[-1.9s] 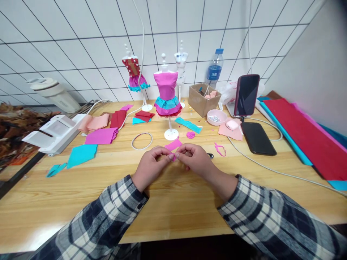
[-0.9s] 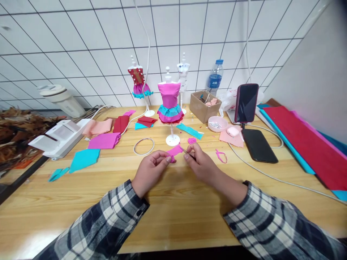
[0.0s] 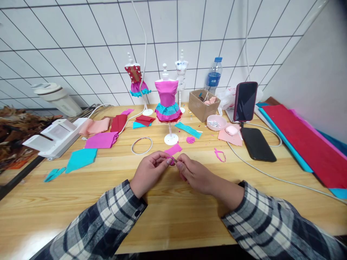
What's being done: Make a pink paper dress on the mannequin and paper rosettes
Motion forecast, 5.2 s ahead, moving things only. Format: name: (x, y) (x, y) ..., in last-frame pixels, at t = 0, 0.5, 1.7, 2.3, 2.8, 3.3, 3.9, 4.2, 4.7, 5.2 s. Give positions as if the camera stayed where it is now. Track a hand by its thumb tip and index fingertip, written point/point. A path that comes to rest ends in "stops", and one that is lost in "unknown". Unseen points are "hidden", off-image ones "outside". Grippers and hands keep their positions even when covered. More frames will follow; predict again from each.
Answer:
small pink paper rosette: (171, 162) (172, 162) (172, 160) (178, 169) (176, 176) (177, 168) (176, 165) (176, 159) (177, 164) (175, 162)
black thread snips: (178, 162) (178, 162) (188, 154) (186, 165) (183, 163) (185, 157) (187, 154) (190, 152) (188, 155) (187, 155)
left hand: (175, 160)/(172, 159) (175, 160)/(173, 160) (173, 159)/(175, 157) (176, 174)/(180, 166) (169, 168)/(177, 173) (163, 164)/(177, 166) (169, 160)/(172, 155) (178, 163)/(176, 161) (179, 165)/(176, 164) (177, 164)/(178, 158)
right hand: (177, 163)/(181, 169) (176, 163)/(181, 169) (177, 161)/(179, 157) (180, 155)/(175, 168) (177, 174)/(171, 164) (179, 168)/(176, 156) (175, 166)/(178, 152) (176, 161)/(181, 149) (177, 162)/(179, 158) (177, 159)/(180, 162)

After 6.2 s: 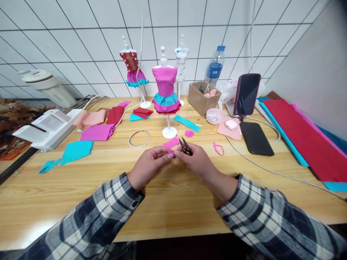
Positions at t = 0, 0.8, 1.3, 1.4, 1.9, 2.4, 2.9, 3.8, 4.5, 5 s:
black thread snips: (185, 147) (174, 157) (175, 158) (175, 158) (174, 157) (185, 147) (176, 155) stops
left hand: (174, 155)/(175, 154) (168, 150)/(168, 152) (170, 151)/(170, 151) (169, 151)/(170, 151) (169, 150)/(170, 152) (173, 156)/(172, 156) stops
right hand: (175, 152)/(178, 154) (169, 158)/(169, 161) (169, 157)/(170, 161) (169, 158)/(170, 161) (170, 157)/(169, 161) (178, 148)/(176, 152) (175, 153)/(178, 163) stops

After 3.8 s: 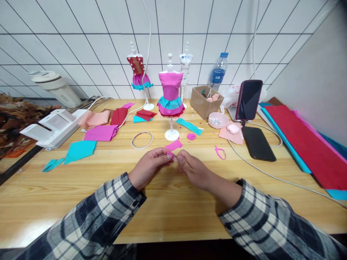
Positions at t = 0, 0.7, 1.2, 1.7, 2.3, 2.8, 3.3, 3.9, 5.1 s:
small pink paper rosette: (170, 155) (170, 155) (171, 156) (171, 155) (175, 157) (178, 155) (198, 142) (203, 143) (175, 155)
black thread snips: (178, 158) (178, 158) (178, 158) (180, 155) (190, 152) (191, 150) (206, 136) (207, 139) (186, 153)
left hand: (174, 157)/(172, 157) (174, 157)/(172, 157) (174, 157)/(172, 157) (174, 156)/(173, 157) (178, 161)/(178, 158) (178, 162)/(180, 151) (179, 165)/(180, 158) (179, 165)/(179, 160) (176, 158)/(175, 158)
right hand: (177, 156)/(179, 165) (177, 156)/(180, 165) (177, 155)/(181, 167) (180, 153)/(182, 163) (178, 157)/(179, 157) (179, 155)/(181, 157) (200, 143)/(203, 143) (203, 142)/(201, 140) (181, 155)/(177, 150)

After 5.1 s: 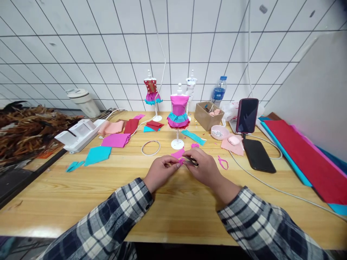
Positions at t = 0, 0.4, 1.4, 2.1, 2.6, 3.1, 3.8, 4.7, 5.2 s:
small pink paper rosette: (181, 162) (183, 168) (181, 165) (181, 167) (200, 153) stops
black thread snips: (191, 160) (194, 158) (196, 156) (195, 158) (211, 146) (216, 145) (210, 145) (220, 137) (190, 157)
short pink paper strip: (178, 154) (178, 154) (178, 154) (178, 154) (178, 154) (179, 154) (172, 146) (183, 163) (186, 165)
left hand: (182, 164)/(181, 165) (183, 170)/(183, 170) (184, 166)/(182, 165) (184, 168)/(182, 169) (180, 166)/(180, 158) (170, 160)/(174, 156) (165, 146)/(165, 147) (180, 169)/(180, 171) (184, 173)/(186, 172)
right hand: (187, 162)/(183, 157) (184, 165)/(184, 165) (184, 162)/(185, 164) (184, 165)/(186, 166) (203, 151)/(204, 153) (212, 147)/(213, 142) (208, 146)/(205, 141) (216, 140)/(216, 136) (191, 160)/(187, 152)

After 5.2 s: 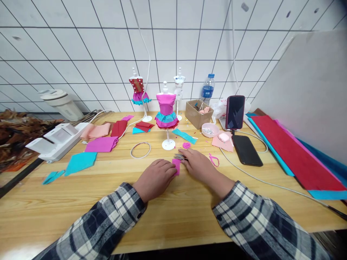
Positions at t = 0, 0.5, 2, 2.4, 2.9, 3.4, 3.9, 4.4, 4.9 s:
black thread snips: (182, 157) (196, 147) (185, 161) (184, 161) (180, 161) (181, 163) (178, 162) (177, 159) (177, 159)
thin white tape roll: (140, 150) (142, 149) (164, 156) (163, 157) (160, 164) (132, 141) (141, 147) stops
short white tape strip: hidden hidden hidden hidden (173, 164) (172, 166) (172, 168) (170, 164) (172, 154)
left hand: (176, 175)/(178, 174) (149, 156)/(150, 150) (170, 170)/(171, 167) (169, 168)/(169, 165) (168, 168)/(170, 167) (140, 145)/(140, 145) (166, 163)/(168, 167) (167, 167)/(168, 171) (167, 159)/(175, 158)
right hand: (183, 161)/(178, 153) (195, 149)/(193, 142) (174, 165)/(173, 160) (176, 164)/(177, 156) (183, 159)/(181, 160) (186, 159)/(183, 163) (179, 166)/(179, 168) (177, 161)/(175, 159) (176, 161)/(173, 159)

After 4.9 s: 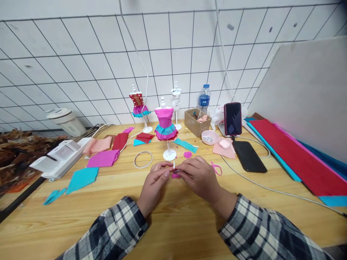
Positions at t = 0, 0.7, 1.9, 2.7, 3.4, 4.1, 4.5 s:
short white tape strip: (174, 165) (177, 177) (190, 155) (207, 116) hidden hidden hidden
left hand: (170, 171)/(178, 169) (174, 180)/(176, 179) (164, 176)/(163, 182) (163, 175)/(162, 181) (172, 183)/(171, 187) (173, 180)/(171, 182) (164, 172)/(164, 179)
right hand: (179, 173)/(176, 170) (178, 177)/(176, 178) (194, 153)/(198, 155) (208, 120)/(205, 115) (173, 180)/(168, 182) (173, 181)/(173, 184) (177, 181)/(172, 174)

